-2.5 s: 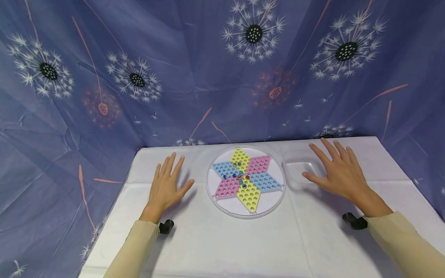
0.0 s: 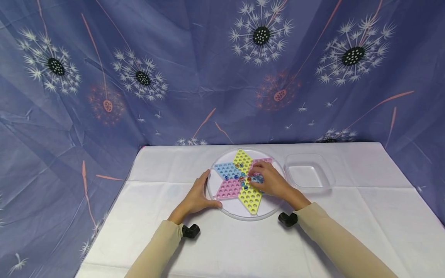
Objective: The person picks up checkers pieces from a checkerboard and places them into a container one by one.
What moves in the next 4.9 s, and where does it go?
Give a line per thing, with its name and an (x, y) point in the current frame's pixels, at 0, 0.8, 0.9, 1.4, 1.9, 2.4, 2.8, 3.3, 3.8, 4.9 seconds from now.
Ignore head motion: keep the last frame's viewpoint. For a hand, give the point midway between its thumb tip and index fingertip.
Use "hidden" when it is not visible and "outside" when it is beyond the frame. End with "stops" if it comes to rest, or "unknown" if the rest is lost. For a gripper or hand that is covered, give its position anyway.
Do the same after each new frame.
red marble: (249, 178) (249, 178) (249, 178) (250, 178) (251, 166) (253, 162) (254, 162) (268, 162) (291, 161) (296, 167)
right hand: (254, 181) (254, 181) (254, 182) (255, 179) (256, 167) (258, 164) (259, 164) (273, 163) (295, 162) (300, 169)

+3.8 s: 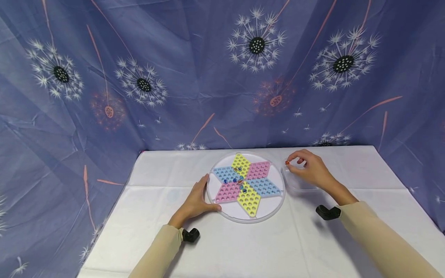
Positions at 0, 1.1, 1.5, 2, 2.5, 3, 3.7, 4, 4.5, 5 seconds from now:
red marble: (287, 163) (291, 169) (291, 170) (291, 179) (291, 179) (291, 179) (291, 179) (291, 179) (291, 179) hidden
right hand: (291, 165) (296, 172) (295, 173) (295, 170) (296, 170) (295, 169) (288, 162) (278, 155) (267, 150) (259, 151)

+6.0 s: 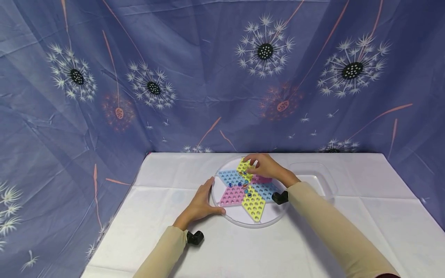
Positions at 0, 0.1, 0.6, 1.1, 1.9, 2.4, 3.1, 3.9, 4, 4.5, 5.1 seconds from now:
blue marble: (245, 173) (245, 173) (245, 173) (245, 173) (245, 173) (246, 167) (248, 160) (251, 154) (251, 154) (254, 155) (276, 157)
right hand: (249, 167) (249, 169) (249, 174) (249, 174) (249, 174) (250, 169) (252, 162) (255, 156) (255, 156) (259, 158) (281, 160)

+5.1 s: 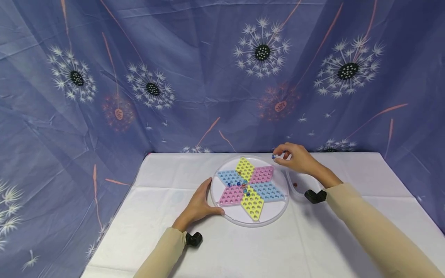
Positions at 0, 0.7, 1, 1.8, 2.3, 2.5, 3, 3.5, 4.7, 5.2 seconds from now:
blue marble: (274, 157) (296, 160) (298, 161) (294, 173) (293, 175) (293, 175) (292, 180) stops
right hand: (279, 159) (301, 163) (302, 164) (300, 176) (299, 178) (298, 178) (298, 176) (299, 176) (292, 168) (286, 166)

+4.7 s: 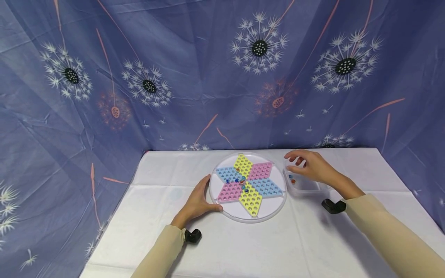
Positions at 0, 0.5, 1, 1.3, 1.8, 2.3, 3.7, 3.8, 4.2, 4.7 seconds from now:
blue marble: (246, 191) (246, 191) (246, 191) (246, 191) (246, 191) (246, 191) (246, 189) (246, 189) (247, 187) (246, 176)
right hand: (290, 164) (284, 162) (275, 164) (264, 170) (252, 182) (249, 190) (251, 193) (252, 193) (252, 189) (251, 178)

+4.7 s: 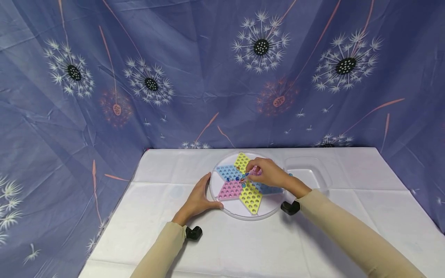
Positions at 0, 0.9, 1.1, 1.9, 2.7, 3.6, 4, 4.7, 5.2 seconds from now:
blue marble: (247, 175) (245, 161) (245, 162) (266, 161) (288, 161) (297, 163) (296, 168) (296, 170) hidden
right hand: (252, 176) (249, 163) (250, 163) (271, 163) (292, 163) (302, 165) (301, 170) stops

